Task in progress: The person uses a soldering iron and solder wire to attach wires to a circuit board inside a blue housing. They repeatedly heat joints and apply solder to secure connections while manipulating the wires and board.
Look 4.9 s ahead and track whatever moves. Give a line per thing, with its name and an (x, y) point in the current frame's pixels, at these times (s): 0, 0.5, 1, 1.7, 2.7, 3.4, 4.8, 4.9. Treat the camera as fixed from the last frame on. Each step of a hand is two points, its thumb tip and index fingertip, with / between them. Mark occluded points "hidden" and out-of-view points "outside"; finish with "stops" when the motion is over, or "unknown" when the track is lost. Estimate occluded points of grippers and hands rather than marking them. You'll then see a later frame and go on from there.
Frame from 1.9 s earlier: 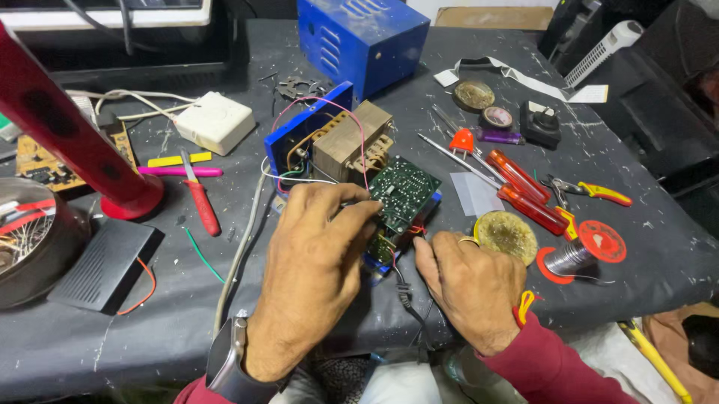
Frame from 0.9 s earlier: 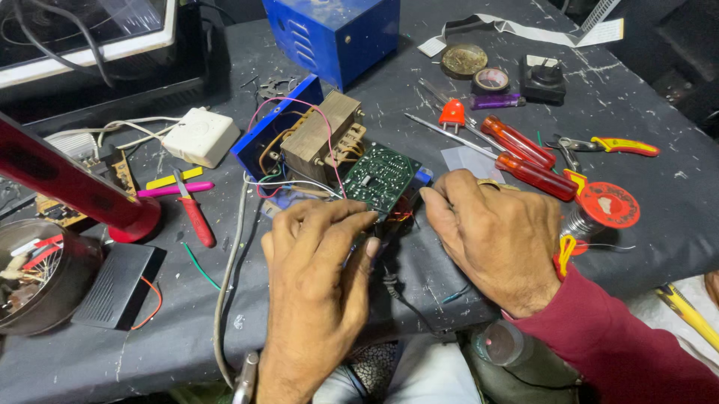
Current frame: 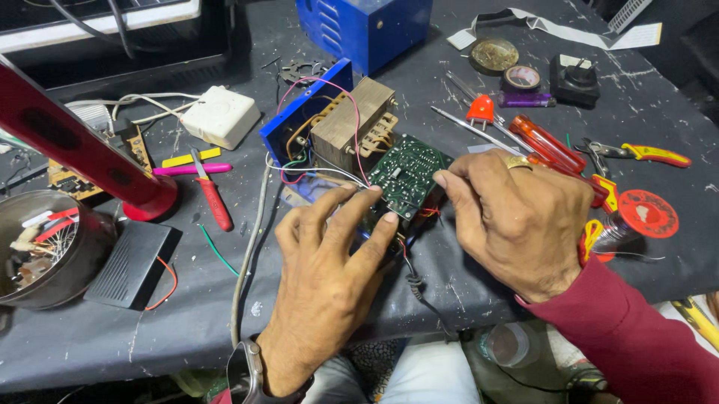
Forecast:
thin black wire with blue tip: (438, 183) (444, 176) (445, 173) (439, 165) (443, 158) (440, 161) (485, 235) (485, 239)
left hand: (379, 266)/(392, 217) (383, 268)/(363, 193) (399, 256)/(303, 171) (402, 256)/(292, 180) (405, 263)/(294, 183) (401, 257)/(292, 178) stops
right hand: (449, 175)/(466, 182) (450, 168)/(467, 175) (451, 157)/(468, 167) (441, 153)/(461, 151) (448, 153)/(468, 156) (445, 154)/(461, 154) (548, 222)/(524, 210) (601, 247)/(543, 231)

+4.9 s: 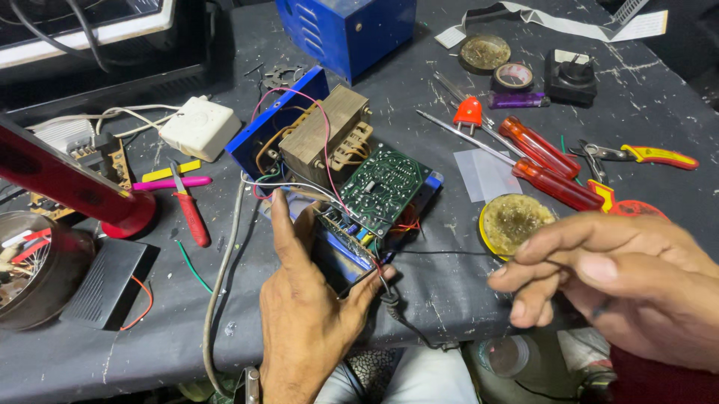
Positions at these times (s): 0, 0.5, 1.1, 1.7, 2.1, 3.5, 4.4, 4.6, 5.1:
thin black wire with blue tip: (466, 254) (485, 221) (432, 250) (425, 238) (408, 243) (425, 257) (426, 229) (431, 239) (453, 274)
left hand: (387, 272)/(268, 193) (387, 274)/(272, 193) (395, 273)/(284, 189) stops
right hand: (588, 265)/(527, 246) (656, 355)/(542, 190) (464, 241)/(457, 220) (412, 238)/(412, 223) (403, 228)/(413, 227) (404, 244)/(427, 207) (422, 218)/(420, 205) (457, 204)/(446, 188) (459, 287)/(464, 223)

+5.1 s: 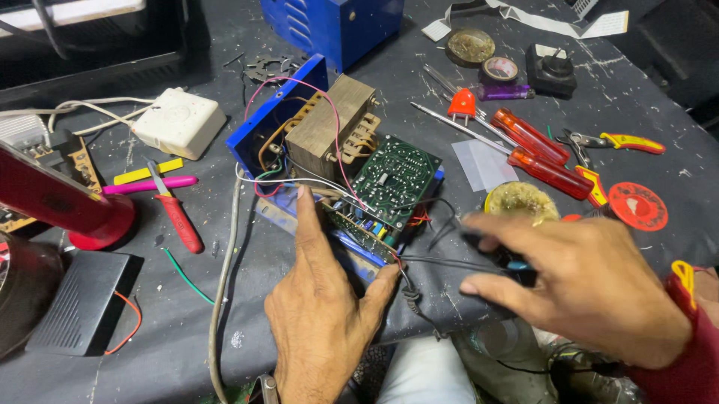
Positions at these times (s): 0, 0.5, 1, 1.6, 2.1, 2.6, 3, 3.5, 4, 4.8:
thin black wire with blue tip: (461, 264) (444, 258) (441, 228) (443, 218) (458, 219) (454, 216) (448, 204) (449, 196) (455, 198) (548, 185)
left hand: (395, 270)/(291, 188) (390, 273)/(284, 192) (385, 275)/(295, 194) (383, 276)/(297, 185) (429, 278)/(331, 246) (372, 269)/(270, 224) (410, 289)/(360, 266) (490, 307)/(406, 256) (492, 310)/(406, 261) (510, 308)/(421, 263)
right hand: (468, 276)/(467, 213) (484, 277)/(465, 247) (439, 225)/(475, 239) (443, 214)/(476, 226) (467, 216)/(493, 218) (461, 204)/(483, 201) (456, 196)/(477, 200) (462, 190)/(484, 196) (465, 191)/(490, 201) (534, 201)/(545, 181)

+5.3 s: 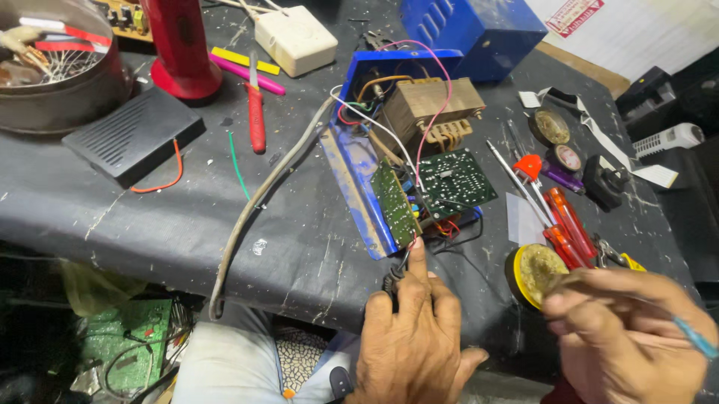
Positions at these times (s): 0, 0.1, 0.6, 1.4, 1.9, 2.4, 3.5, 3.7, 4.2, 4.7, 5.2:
thin black wire with blue tip: (612, 297) (489, 277) (457, 252) (450, 235) (455, 236) (433, 230) (414, 80) (463, 169) (439, 207) (454, 202) (461, 231)
left hand: (478, 361)/(431, 277) (474, 360)/(431, 278) (453, 316)/(430, 276) (453, 309)/(431, 278) (458, 314)/(436, 287) (446, 312)/(425, 275) (478, 356)/(435, 290) (480, 353)/(439, 280) (477, 352)/(438, 284) stops
right hand: (582, 304)/(589, 283) (513, 282)/(522, 265) (476, 250)/(480, 252) (460, 241)/(461, 237) (468, 239)/(470, 246) (444, 237)/(450, 226) (442, 87)/(449, 60) (455, 154)/(476, 101) (443, 209)/(465, 199) (463, 196)/(493, 201) (475, 238)/(499, 244)

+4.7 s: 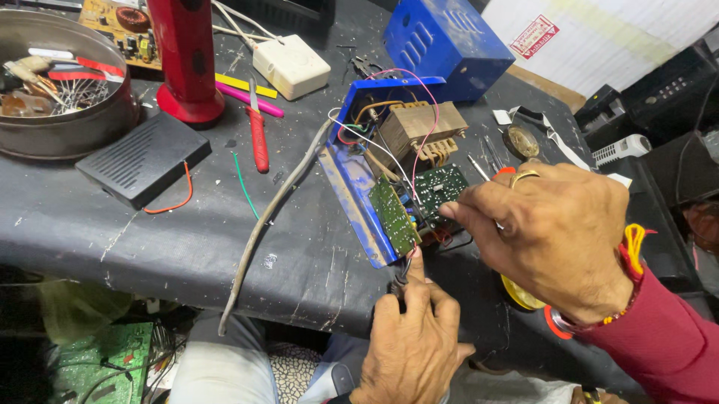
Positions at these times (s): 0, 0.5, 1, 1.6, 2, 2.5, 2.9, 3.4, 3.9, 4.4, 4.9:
thin black wire with blue tip: (446, 213) (454, 239) (457, 250) (458, 211) (490, 197) (465, 202) (474, 202) (473, 203) (471, 204) (471, 206) (465, 208)
left hand: (467, 355)/(426, 292) (467, 353)/(426, 292) (463, 352)/(424, 289) (456, 354)/(420, 287) (467, 378)/(457, 320) (377, 247)/(347, 137) (399, 265)/(357, 138) (398, 264)/(347, 134) (396, 264)/(356, 136) (389, 262)/(346, 136) (388, 260)/(352, 126)
right hand: (454, 207)/(480, 211) (467, 245)/(489, 249) (466, 255)/(490, 264) (457, 210)/(491, 212) (455, 205)/(481, 195) (452, 205)/(474, 208) (454, 208)/(473, 211) (454, 209)/(474, 213) (450, 212)/(473, 217) (448, 210)/(469, 219) (444, 212)/(468, 226)

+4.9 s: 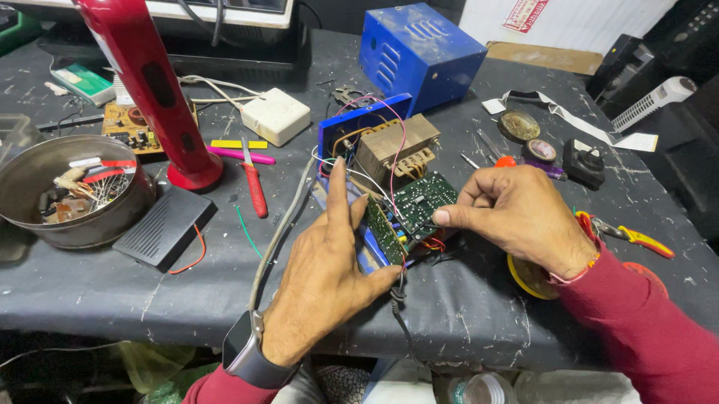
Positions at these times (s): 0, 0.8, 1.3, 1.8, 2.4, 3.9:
thin black wire with blue tip: (463, 208) (467, 210) (468, 213) (469, 214) (470, 212) (479, 188)
left hand: (394, 274)/(329, 160) (349, 196)/(373, 171) (371, 198)/(380, 187) (376, 197)/(377, 187) (377, 178)/(378, 157) (439, 224)/(459, 191)
right hand: (442, 217)/(470, 225) (451, 220)/(470, 227) (457, 222)/(476, 230) (461, 224)/(482, 235) (451, 220)/(468, 227) (455, 250)/(465, 235)

